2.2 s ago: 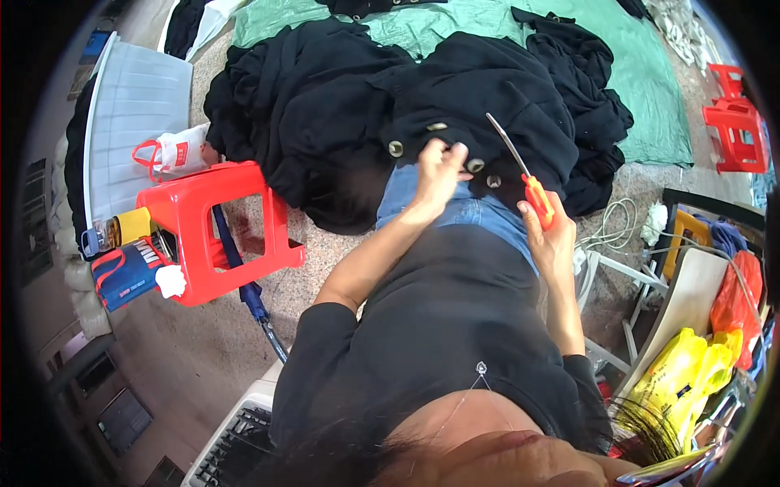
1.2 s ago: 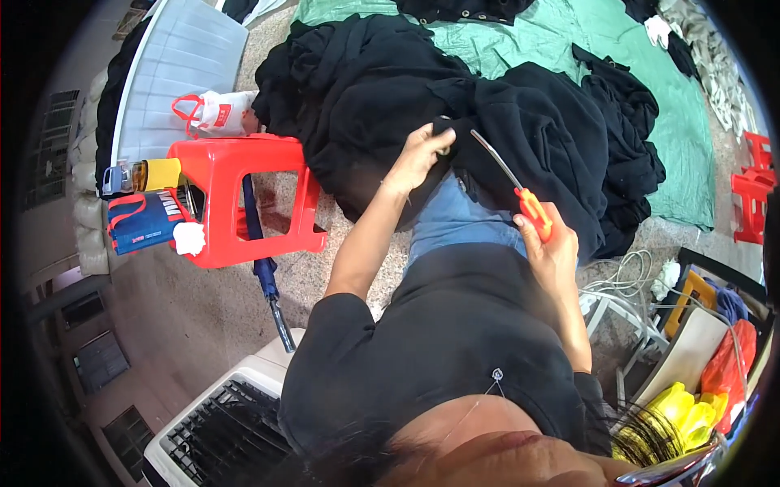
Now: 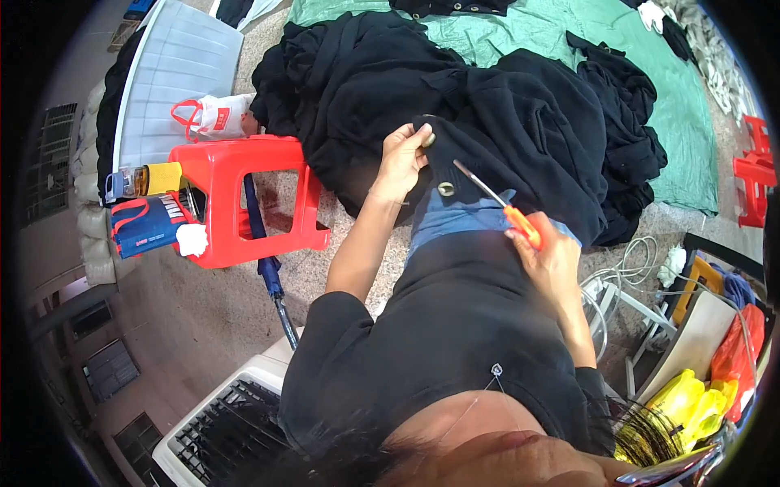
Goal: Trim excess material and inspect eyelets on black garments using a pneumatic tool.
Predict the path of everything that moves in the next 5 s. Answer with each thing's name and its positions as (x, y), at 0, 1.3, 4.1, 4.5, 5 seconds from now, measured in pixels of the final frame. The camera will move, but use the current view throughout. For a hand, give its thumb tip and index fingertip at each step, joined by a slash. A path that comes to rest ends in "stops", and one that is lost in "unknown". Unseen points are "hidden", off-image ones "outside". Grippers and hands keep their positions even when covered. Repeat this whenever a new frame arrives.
orange pneumatic air gun: (522, 225) (517, 242) (673, 224) (676, 217) (631, 179)
black cardigan with metal eyelets: (518, 134) (515, 139) (561, 91) outside outside
left hand: (426, 126)/(428, 127) (434, 159)/(436, 170) outside unknown
right hand: (510, 231)/(529, 224) (511, 250)/(532, 244) (658, 215)/(660, 207) (665, 205)/(662, 201) (613, 174)/(616, 169)

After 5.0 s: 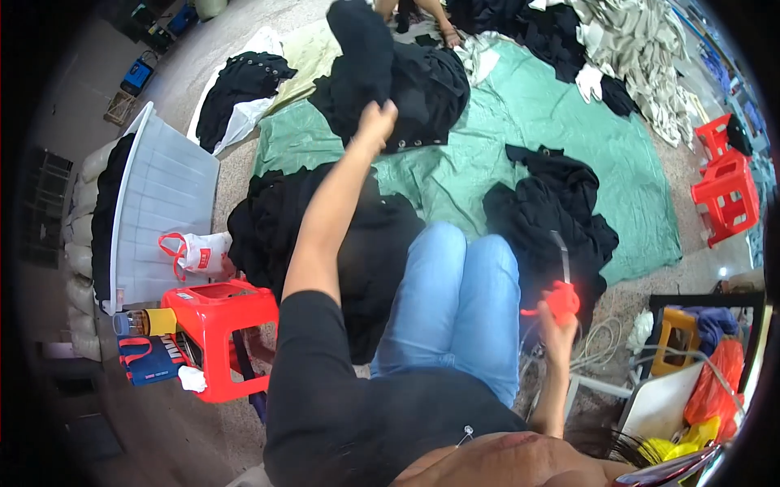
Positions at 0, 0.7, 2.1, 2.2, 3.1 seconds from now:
orange pneumatic air gun: (562, 300) (425, 297) (446, 360) (446, 360) (453, 360)
black cardigan with metal eyelets: (372, 67) (381, 90) stops
left hand: (392, 103)/(389, 115) (434, 366)/(433, 362) (434, 382)/(444, 374) (433, 379)/(446, 371) (448, 370)/(452, 366)
right hand: (542, 303)/(546, 294) (437, 313)/(439, 290) (444, 379)/(442, 356) stops

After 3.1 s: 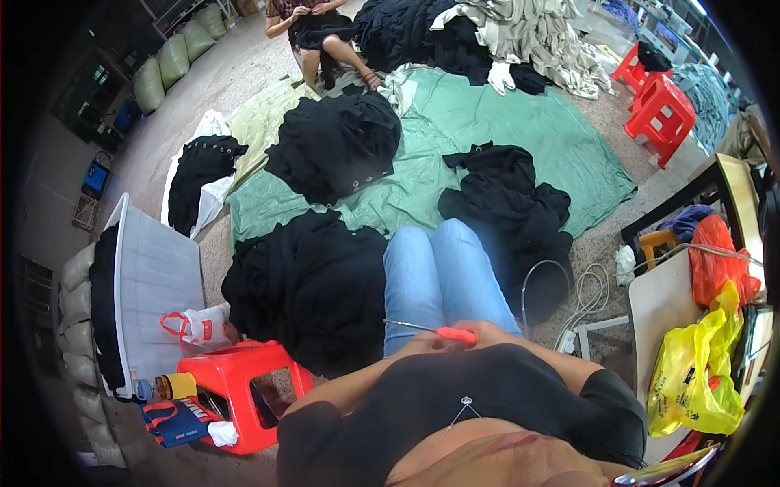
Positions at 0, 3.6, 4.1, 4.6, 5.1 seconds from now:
orange pneumatic air gun: (456, 335) (432, 336) (438, 335) (431, 348) (438, 345)
right hand: (454, 355)/(448, 336) (435, 352)/(433, 337) (442, 353)/(438, 337) (438, 358)/(435, 345) (440, 355)/(443, 337)

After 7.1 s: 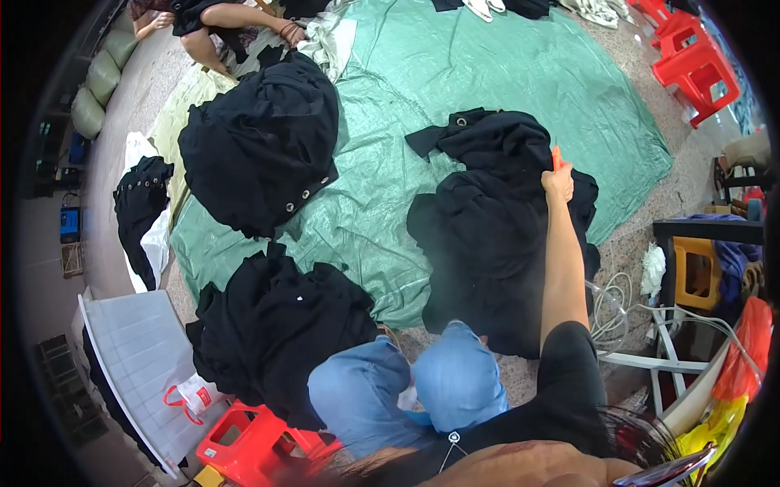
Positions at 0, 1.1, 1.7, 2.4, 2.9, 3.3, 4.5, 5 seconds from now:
orange pneumatic air gun: (557, 159) (556, 428) (456, 373) (639, 380) (579, 349) (551, 282) hidden hidden
black cardigan with metal eyelets: (497, 142) (401, 391) (383, 379) (292, 480) (417, 421) (409, 381) (443, 471) (466, 417)
left hand: (409, 436)/(408, 433) (331, 421)/(346, 415) (341, 422)/(352, 410) outside (383, 443)/(384, 432) (365, 352)/(348, 330) outside unknown
right hand: (551, 175)/(563, 166) (518, 429)/(537, 414) (452, 376)/(437, 358) (597, 391)/(631, 334) (556, 357)/(580, 325) (529, 295)/(545, 289) unknown

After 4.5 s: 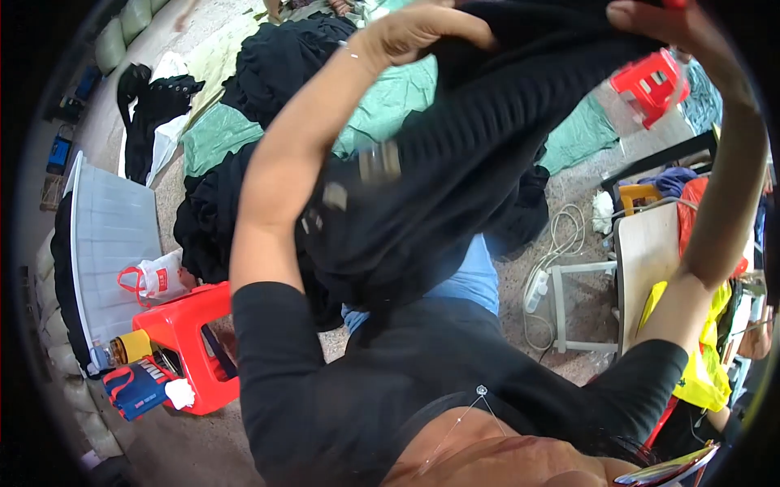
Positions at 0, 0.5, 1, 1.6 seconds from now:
orange pneumatic air gun: hidden hidden (684, 128) (422, 236)
black cardigan with metal eyelets: (445, 158) (454, 151) (461, 146) (411, 199)

